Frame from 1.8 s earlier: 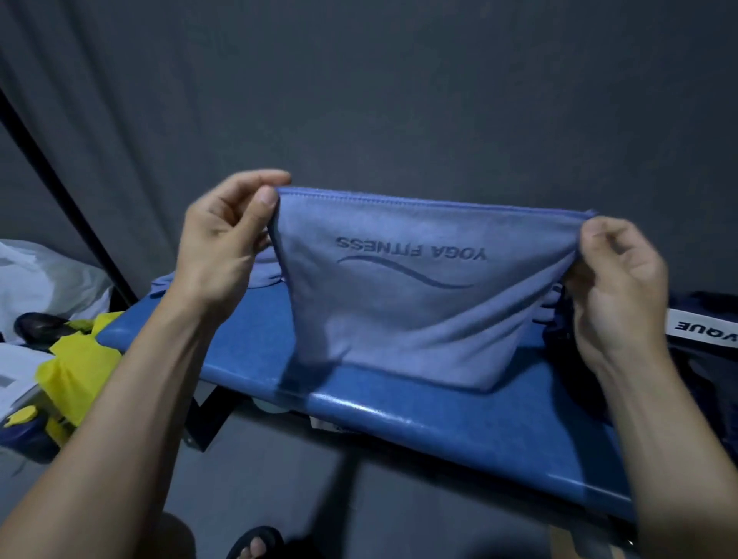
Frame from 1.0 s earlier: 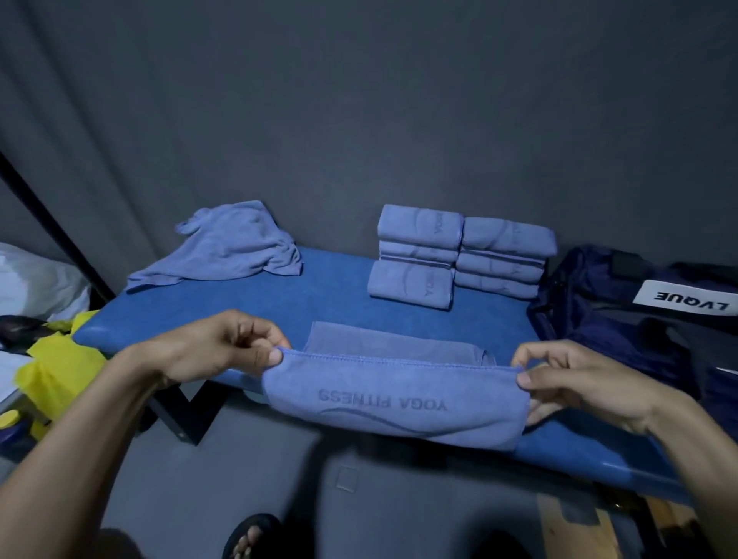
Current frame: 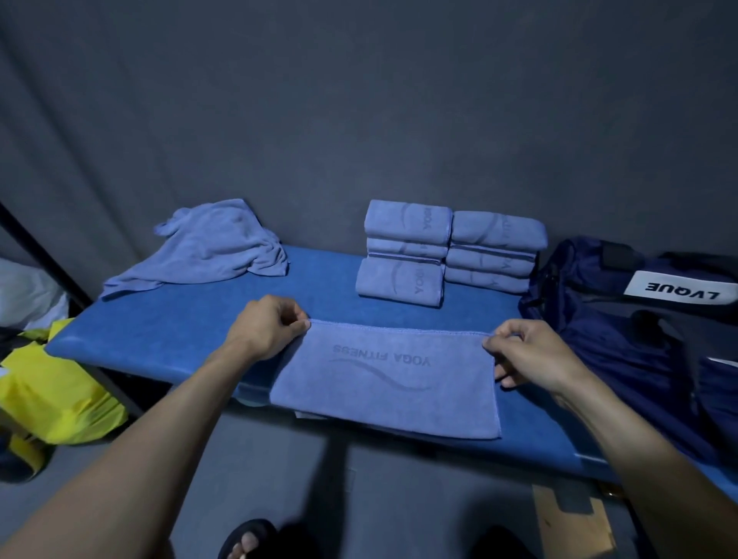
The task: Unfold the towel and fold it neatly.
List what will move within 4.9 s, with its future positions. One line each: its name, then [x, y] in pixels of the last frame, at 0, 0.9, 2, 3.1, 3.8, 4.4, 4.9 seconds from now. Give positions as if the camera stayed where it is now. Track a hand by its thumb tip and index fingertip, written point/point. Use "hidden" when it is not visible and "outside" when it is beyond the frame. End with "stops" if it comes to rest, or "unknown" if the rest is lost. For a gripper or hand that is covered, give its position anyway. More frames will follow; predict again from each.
blue Yoga Fitness towel: [390, 378] [400, 396] [402, 394] [396, 379] [388, 374] [391, 380] [392, 372]
left hand: [305, 323]/[302, 329] [425, 367]/[428, 360] [442, 359]/[445, 354] [344, 334]/[347, 334] [318, 323]/[311, 328] [316, 328]/[304, 326] [317, 296]/[317, 303]
right hand: [484, 341]/[493, 350] [483, 359]/[476, 346] [481, 350]/[500, 352] [488, 353]/[497, 348] [477, 339]/[478, 347] [472, 351]/[488, 354] [491, 358]/[495, 352]

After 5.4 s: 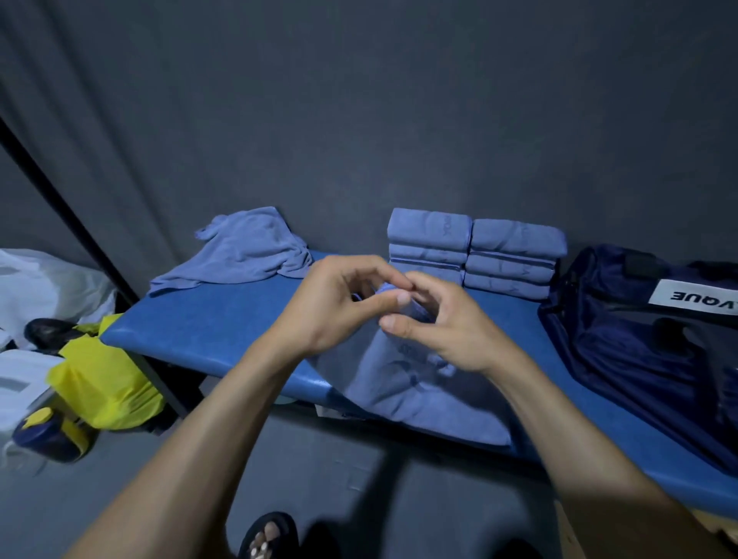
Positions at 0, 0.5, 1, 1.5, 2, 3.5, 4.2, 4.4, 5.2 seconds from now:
blue Yoga Fitness towel: [404, 378] [397, 345] [332, 348] [310, 222] [332, 316] stops
left hand: [408, 294]/[407, 291] [339, 313]/[323, 326] [271, 218]/[264, 235] [272, 235]/[268, 231] [288, 384]/[292, 373] [304, 333]/[282, 350] [304, 342]/[289, 346] [302, 345]/[311, 336] [300, 363]/[310, 345]
right hand: [382, 323]/[379, 293] [405, 254]/[407, 269] [373, 217]/[386, 233] [360, 226]/[363, 225] [385, 367]/[381, 361] [378, 334]/[390, 350] [373, 337]/[379, 328] [376, 341]/[366, 327] [374, 360]/[361, 342]

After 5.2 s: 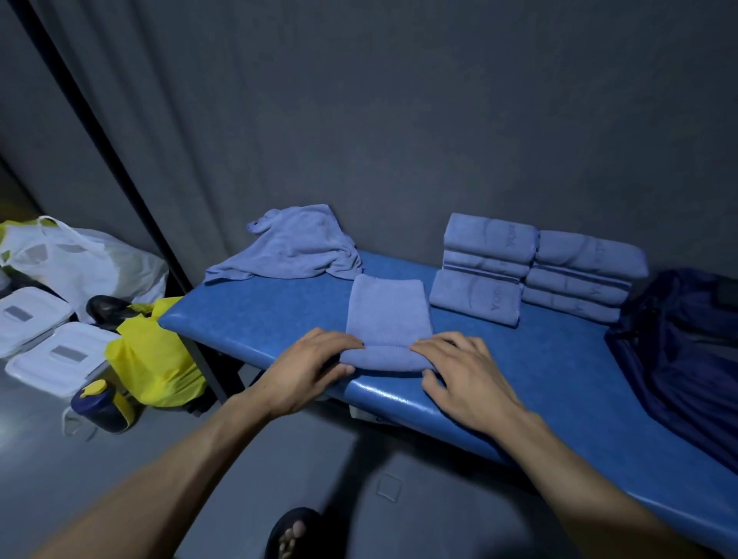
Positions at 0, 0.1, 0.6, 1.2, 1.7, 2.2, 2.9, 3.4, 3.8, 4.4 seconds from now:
blue Yoga Fitness towel: [389, 326] [390, 336] [392, 346] [394, 342] [392, 347] [393, 345] [398, 339] [400, 335] [402, 331] [481, 290]
left hand: [353, 367]/[363, 349] [351, 369]/[361, 361] [352, 351]/[350, 365] [354, 340]/[338, 358] [356, 350]/[358, 348] [360, 381]/[363, 346] [366, 320]/[336, 346] [366, 311]/[357, 331] [377, 299]/[369, 312] [433, 262]/[429, 274]
right hand: [429, 372]/[415, 351] [431, 376]/[419, 362] [427, 362]/[436, 371] [428, 347]/[432, 348] [429, 359]/[422, 346] [424, 385]/[418, 354] [430, 314]/[454, 352] [430, 313]/[447, 338] [433, 315]/[448, 340] [491, 290]/[484, 292]

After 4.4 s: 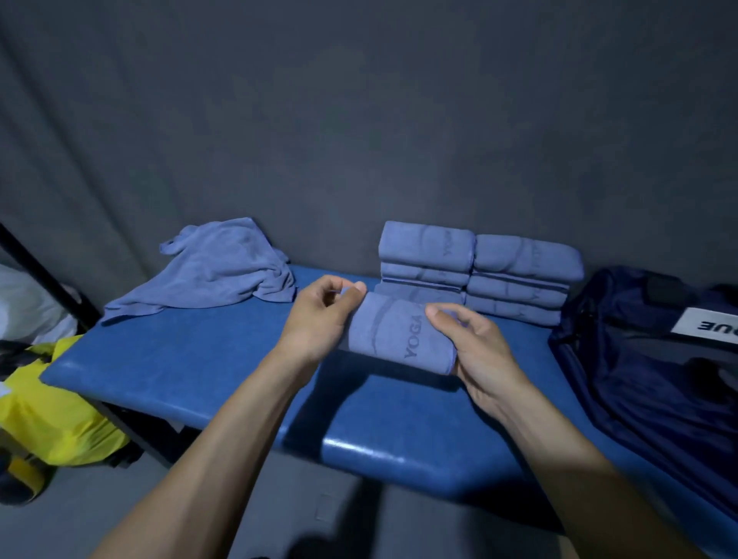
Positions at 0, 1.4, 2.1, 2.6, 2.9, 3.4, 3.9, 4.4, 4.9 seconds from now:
blue Yoga Fitness towel: [400, 332] [441, 281] [428, 283] [418, 284] stops
blue Yoga Fitness towel: [213, 272] [213, 272] [213, 272] [213, 272] [213, 272] [212, 265] [275, 287] [345, 413] [397, 377]
left hand: [361, 284]/[358, 298] [421, 290]/[425, 275] [420, 301]/[429, 285] [402, 302]/[408, 278] [314, 291]/[325, 280] [267, 293]/[264, 293] [264, 250]/[260, 257] [369, 307]/[362, 321] [303, 336]/[312, 341]
right hand: [426, 311]/[419, 313] [461, 277]/[467, 280] [432, 316]/[429, 281] [426, 313]/[429, 285] [416, 308]/[414, 279] [380, 314]/[369, 286] [370, 333]/[362, 301] [363, 341]/[373, 351] [456, 312]/[444, 321]

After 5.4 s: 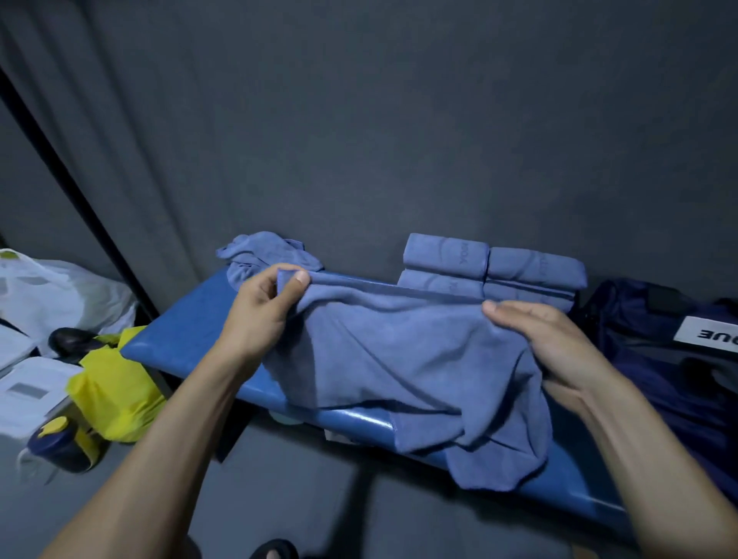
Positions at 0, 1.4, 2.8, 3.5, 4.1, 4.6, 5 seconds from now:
blue Yoga Fitness towel: [421, 369] [387, 344] [394, 399] [401, 402] [417, 398] [436, 408] [443, 389]
left hand: [308, 273]/[314, 285] [306, 262]/[312, 270] [394, 303]/[399, 311] [414, 309]/[421, 313] [413, 315]/[417, 310] [424, 351]/[428, 345] [420, 362]/[427, 329]
right hand: [483, 307]/[472, 319] [516, 298]/[493, 308] [411, 306]/[411, 312] [420, 303]/[422, 301] [443, 284]/[450, 294] [466, 267]/[472, 279] [508, 246]/[504, 265]

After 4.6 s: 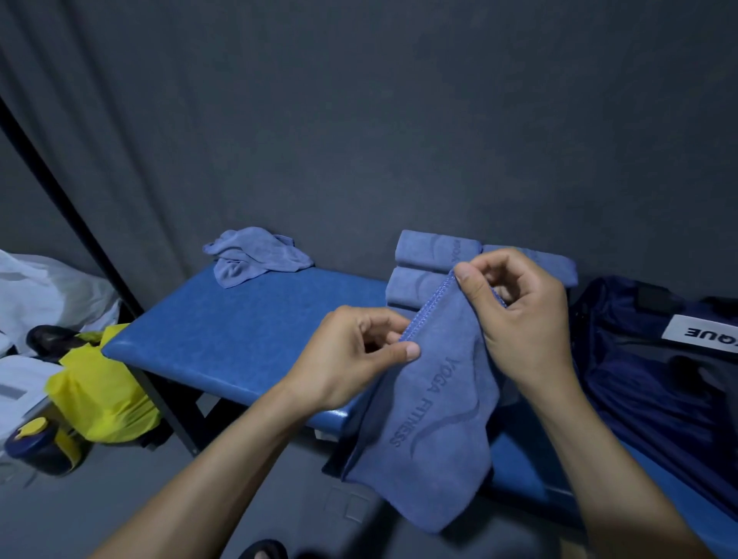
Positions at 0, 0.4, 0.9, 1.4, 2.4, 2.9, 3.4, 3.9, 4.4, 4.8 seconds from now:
blue Yoga Fitness towel: [429, 409] [436, 389] [440, 383] [452, 366] [455, 376] [467, 371] [428, 331] [451, 348] [421, 283] [416, 428]
left hand: [416, 350]/[420, 344] [412, 361]/[420, 328] [381, 377]/[382, 355] [354, 338]/[344, 351] [347, 353]/[348, 340] [334, 323]/[331, 334] [280, 256]/[295, 267] [268, 261]/[285, 277] [256, 189]/[280, 201] [288, 392]/[281, 405]
right hand: [460, 265]/[466, 277] [503, 244]/[499, 263] [526, 248]/[519, 265] [577, 242]/[564, 257] [572, 274]/[561, 283] [580, 260]/[564, 277] [559, 251]/[542, 265] [555, 249]/[516, 260] [600, 218]/[596, 241] [549, 400]/[555, 419]

